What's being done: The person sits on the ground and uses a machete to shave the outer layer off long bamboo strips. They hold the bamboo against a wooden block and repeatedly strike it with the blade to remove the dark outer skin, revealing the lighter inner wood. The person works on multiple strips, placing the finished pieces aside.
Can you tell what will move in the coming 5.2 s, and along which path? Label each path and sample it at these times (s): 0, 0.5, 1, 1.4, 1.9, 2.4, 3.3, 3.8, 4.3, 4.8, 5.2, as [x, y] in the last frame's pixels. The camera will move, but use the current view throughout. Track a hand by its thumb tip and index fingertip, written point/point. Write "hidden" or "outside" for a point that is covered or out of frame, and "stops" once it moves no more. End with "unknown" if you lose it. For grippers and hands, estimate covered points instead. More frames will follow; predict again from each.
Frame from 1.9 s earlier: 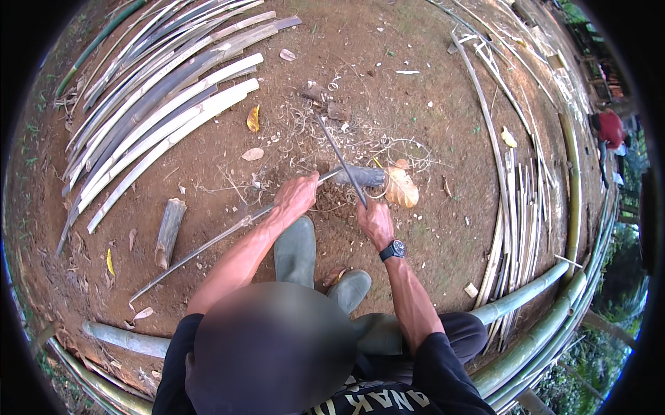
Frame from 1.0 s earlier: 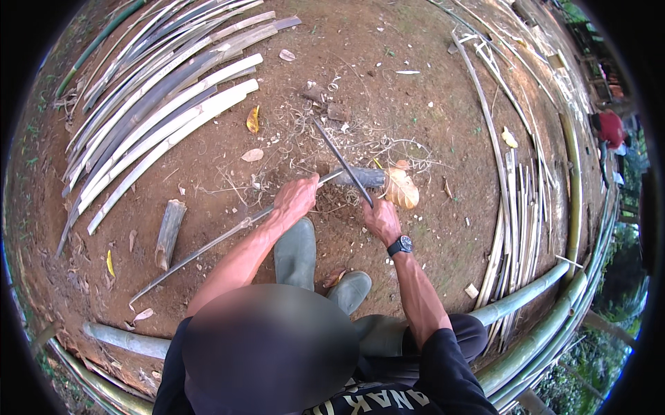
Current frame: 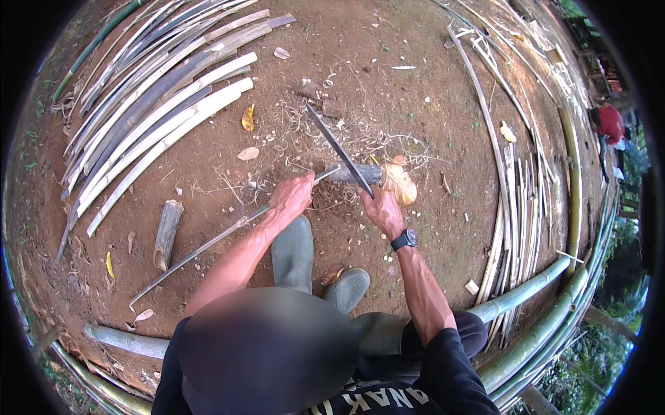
machete with dark blade: [347, 162] [347, 149] [355, 145] [351, 160] [354, 175] [354, 174] [354, 175] [354, 175] [352, 171] [344, 163] [342, 154]
left hand: [305, 188]/[306, 186] [305, 183]/[306, 182] [305, 185]/[306, 183] [307, 185]/[307, 183] [311, 182]/[307, 183] [313, 179]/[304, 175] [317, 176]/[312, 189] [317, 175]/[314, 188] [317, 182]/[309, 178] stops
right hand: [362, 194]/[368, 201] [360, 186]/[364, 193] [363, 184]/[366, 192] [361, 194]/[367, 201] [357, 201]/[359, 215] [355, 202]/[354, 216] [354, 202]/[355, 216] [355, 202]/[354, 214] [360, 201]/[364, 208] [358, 197]/[364, 205] [357, 189]/[364, 195]

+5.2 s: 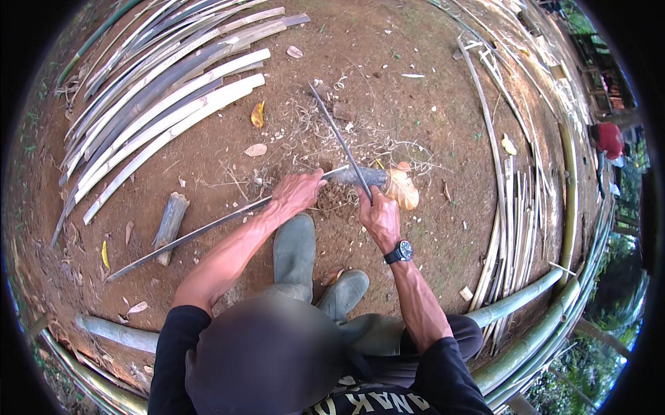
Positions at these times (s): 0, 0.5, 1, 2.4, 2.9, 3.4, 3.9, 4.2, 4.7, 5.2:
machete with dark blade: [349, 156] [350, 159] [352, 168] [354, 173] [352, 167] [352, 160] [353, 147] [349, 171] [346, 158] [356, 153]
right hand: [362, 191]/[368, 197] [364, 193]/[369, 198] [365, 198]/[372, 204] [365, 202]/[370, 211] [362, 200]/[366, 206] [361, 193]/[366, 203] [360, 187]/[362, 195] [360, 201]/[364, 206] [356, 194]/[360, 201] [361, 188]/[363, 199]

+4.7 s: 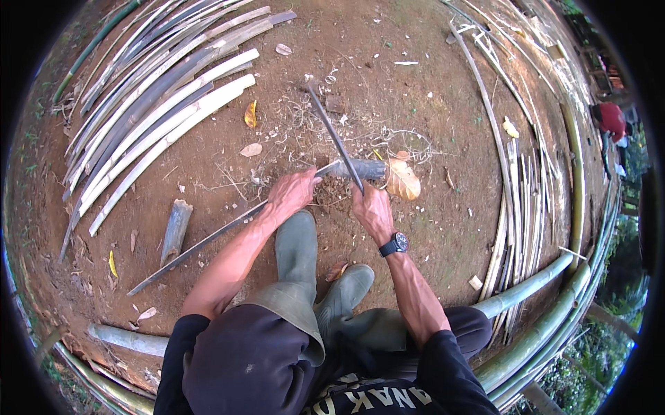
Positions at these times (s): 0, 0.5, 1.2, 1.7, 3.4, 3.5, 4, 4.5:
machete with dark blade: [342, 150] [352, 144] [348, 164] [346, 170] [346, 162] [342, 159] [348, 142] [350, 140]
right hand: [354, 186]/[360, 193] [359, 180]/[363, 190] [359, 196]/[365, 206] [358, 197]/[365, 209] [357, 193]/[363, 202] [354, 189]/[359, 200] [354, 177]/[357, 187] [355, 179]/[359, 190]

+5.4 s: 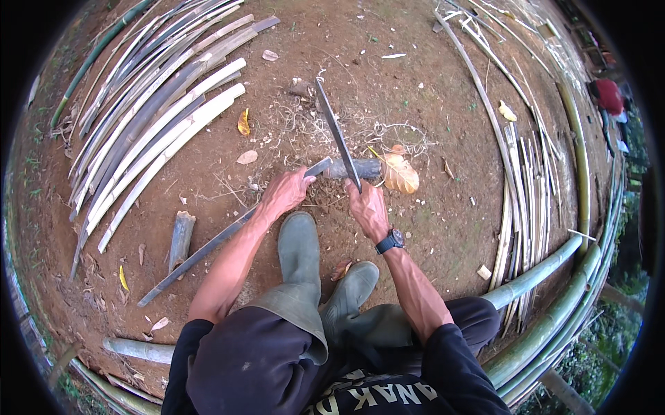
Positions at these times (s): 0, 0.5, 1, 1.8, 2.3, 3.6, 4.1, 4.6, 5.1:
machete with dark blade: [343, 148] [346, 172] [348, 173] [346, 172] [341, 160] [337, 156] [335, 140] [346, 136] [341, 145]
right hand: [350, 181]/[356, 195] [350, 196]/[350, 211] [351, 196]/[351, 211] [350, 196]/[350, 211] [350, 191]/[357, 203] [350, 188]/[356, 198] [350, 179]/[354, 188] [353, 169]/[358, 177] [352, 180]/[360, 190]

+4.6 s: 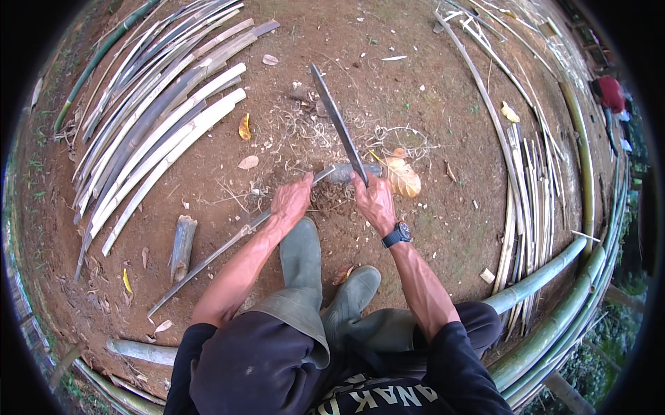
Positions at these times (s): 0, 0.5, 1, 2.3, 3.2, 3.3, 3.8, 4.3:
machete with dark blade: [346, 140] [341, 149] [339, 169] [340, 169] [342, 169] [343, 154] [341, 153] [348, 175]
left hand: [305, 184]/[305, 184] [305, 183]/[305, 182] [306, 184]/[306, 184] [305, 184]/[305, 183] [304, 184]/[304, 185] [304, 183]/[304, 184] [303, 184]/[304, 185] [319, 189]/[306, 184]
right hand: [354, 173]/[359, 182] [353, 185]/[361, 194] [356, 191]/[367, 201] [356, 194]/[368, 200] [360, 198]/[368, 206] [357, 184]/[364, 192] [356, 187]/[364, 195] [354, 198]/[358, 214]

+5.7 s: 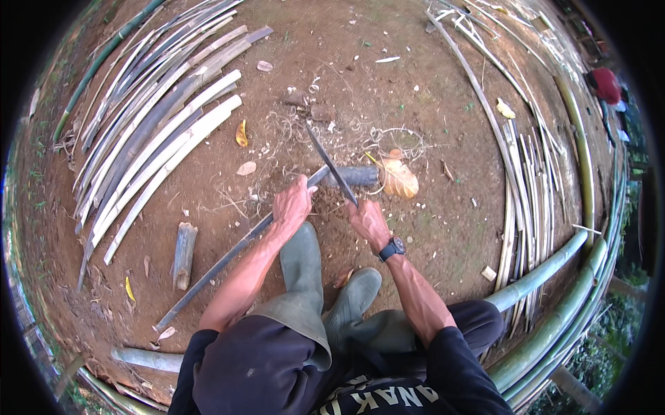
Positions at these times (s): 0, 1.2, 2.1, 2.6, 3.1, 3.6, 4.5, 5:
machete with dark blade: [337, 174] [333, 164] [354, 177] [357, 175] [364, 174] [370, 175] [361, 176] [361, 171]
long dark-skinned bamboo strip: [247, 239] [247, 238] [245, 238] [244, 239] [243, 241] [244, 245] [247, 233] [204, 226]
left hand: [314, 187]/[301, 187] [315, 188]/[302, 189] [313, 180]/[301, 187] [286, 173]/[287, 178] [233, 240]/[239, 241] [223, 268]/[233, 268] [178, 284]/[183, 281] [121, 270]/[115, 253]
right hand: [349, 202]/[357, 214] [345, 195]/[354, 208] [358, 200]/[365, 216] [361, 203]/[367, 218] [365, 200]/[366, 214] [371, 196]/[373, 208] [365, 203]/[366, 214] [366, 202]/[368, 213]

